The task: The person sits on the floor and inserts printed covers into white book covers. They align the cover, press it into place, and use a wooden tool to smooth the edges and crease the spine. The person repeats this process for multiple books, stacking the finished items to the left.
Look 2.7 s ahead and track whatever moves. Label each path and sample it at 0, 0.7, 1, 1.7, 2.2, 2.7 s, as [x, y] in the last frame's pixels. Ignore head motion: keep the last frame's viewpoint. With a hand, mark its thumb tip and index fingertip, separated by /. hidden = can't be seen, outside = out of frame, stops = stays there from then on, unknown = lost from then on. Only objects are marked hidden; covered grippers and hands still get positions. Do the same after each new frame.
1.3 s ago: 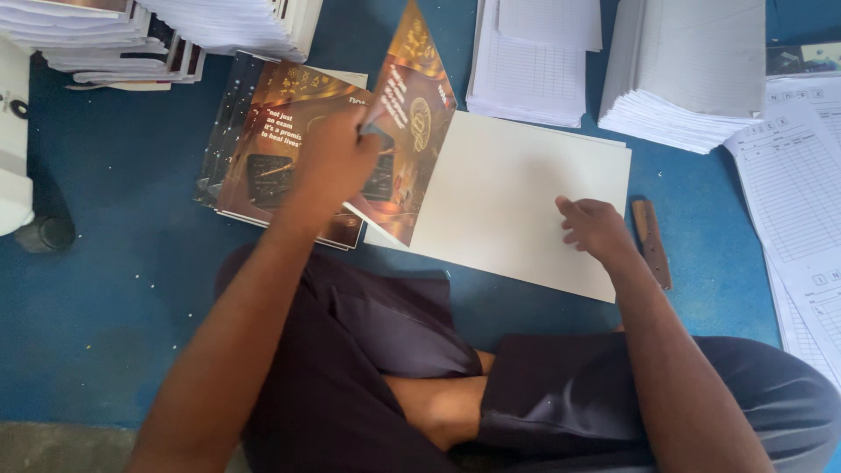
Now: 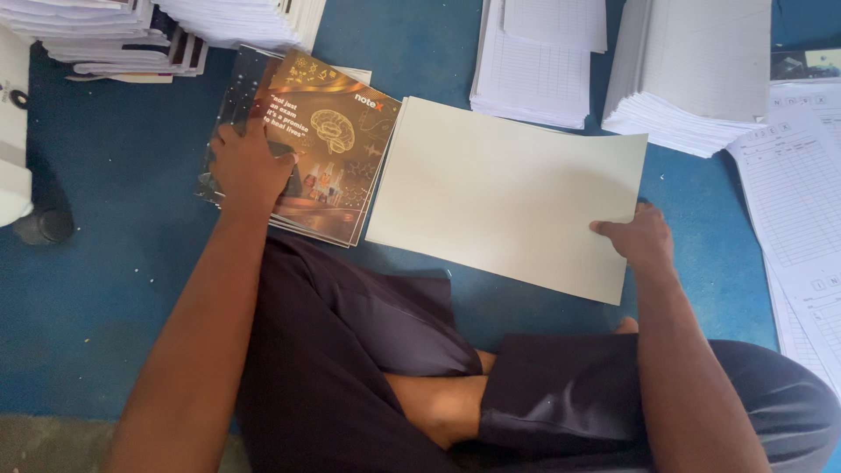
cover sheet, white inside, brown printed outside: [509, 197] [516, 195] [518, 192] [549, 205] [562, 203] [537, 191]
left hand: [295, 160]/[258, 116] [336, 145]/[319, 119] [396, 152]/[373, 135] [423, 185]/[427, 151] [446, 189]/[441, 162] [447, 191]/[450, 162]
right hand: [592, 228]/[623, 220] [619, 206]/[629, 199] [626, 205]/[626, 194] [685, 170]/[661, 190] [641, 185]/[614, 174] [565, 208]/[579, 174]

